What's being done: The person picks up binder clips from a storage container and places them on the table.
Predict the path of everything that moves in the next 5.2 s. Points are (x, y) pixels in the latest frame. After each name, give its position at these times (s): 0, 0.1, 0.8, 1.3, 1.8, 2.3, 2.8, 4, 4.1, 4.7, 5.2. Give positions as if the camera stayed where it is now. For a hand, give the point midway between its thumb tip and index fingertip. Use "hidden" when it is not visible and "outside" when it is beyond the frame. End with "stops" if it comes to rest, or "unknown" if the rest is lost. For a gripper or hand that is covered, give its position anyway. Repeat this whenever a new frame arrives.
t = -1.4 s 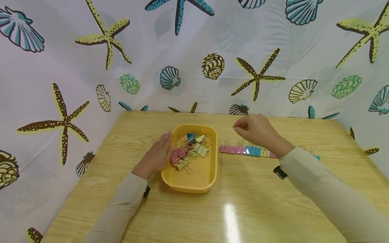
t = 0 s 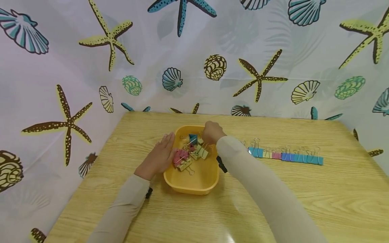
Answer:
large yellow binder clip: (202, 153) (202, 153) (203, 155) (204, 155) (208, 153) (217, 145) (263, 142) (334, 162) (334, 161) (332, 161) (330, 160)
right hand: (206, 136) (207, 137) (208, 139) (209, 141) (209, 141) (219, 134) (266, 133) (340, 152) unknown

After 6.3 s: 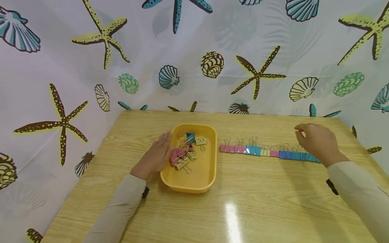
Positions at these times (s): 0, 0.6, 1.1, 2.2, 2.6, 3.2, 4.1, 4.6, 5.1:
large pink binder clip: (174, 157) (174, 157) (174, 157) (174, 157) (174, 158) (180, 156) (218, 143) (239, 161) (229, 167)
right hand: (291, 131) (216, 126) (184, 135) (184, 154) (183, 154) (188, 151) (223, 141) (233, 151) (228, 155)

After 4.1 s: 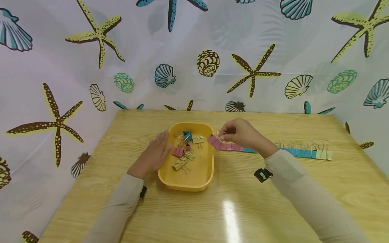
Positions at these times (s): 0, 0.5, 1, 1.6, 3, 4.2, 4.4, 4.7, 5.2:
large pink binder clip: (215, 142) (235, 159) (226, 165) (226, 167) hidden hidden hidden hidden hidden
right hand: (220, 139) (230, 149) (225, 153) (226, 154) (190, 164) (186, 169) (185, 169) (184, 170) (187, 169)

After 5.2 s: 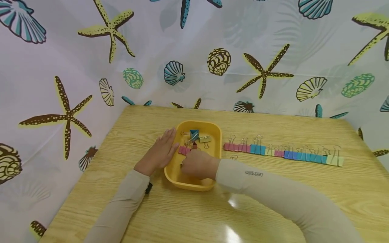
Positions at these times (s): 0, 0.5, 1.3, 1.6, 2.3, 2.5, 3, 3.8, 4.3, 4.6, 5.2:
large yellow binder clip: (182, 165) (187, 163) (195, 162) (202, 155) (232, 146) (243, 148) (254, 170) (248, 170) stops
right hand: (194, 168) (194, 162) (200, 147) (212, 143) (239, 136) (249, 139) (254, 156) (248, 156) (248, 155) (245, 152) (205, 134)

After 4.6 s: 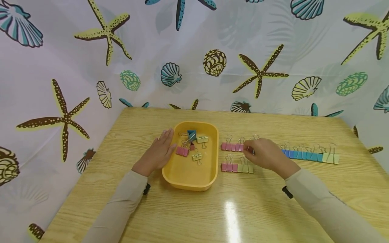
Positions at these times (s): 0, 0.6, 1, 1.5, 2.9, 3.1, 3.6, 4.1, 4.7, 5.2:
pink binder clip: (182, 151) (182, 151) (182, 151) (182, 153) (185, 153) (193, 147) (235, 143) (262, 157) (260, 170) (260, 170)
right hand: (242, 151) (202, 134) (184, 133) (184, 142) (189, 141) (196, 136) (236, 131) (259, 147) (256, 157) (256, 157)

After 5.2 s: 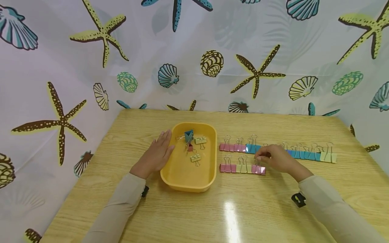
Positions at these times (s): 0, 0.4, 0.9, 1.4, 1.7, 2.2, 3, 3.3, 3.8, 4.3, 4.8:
blue binder clip: (189, 136) (189, 136) (189, 136) (189, 136) (189, 136) hidden hidden (191, 131) (192, 131) (189, 137) (184, 143)
right hand: (254, 157) (254, 156) (245, 142) (204, 132) (188, 134) (181, 138) (181, 142) (180, 142) (179, 140) (182, 140) (185, 134)

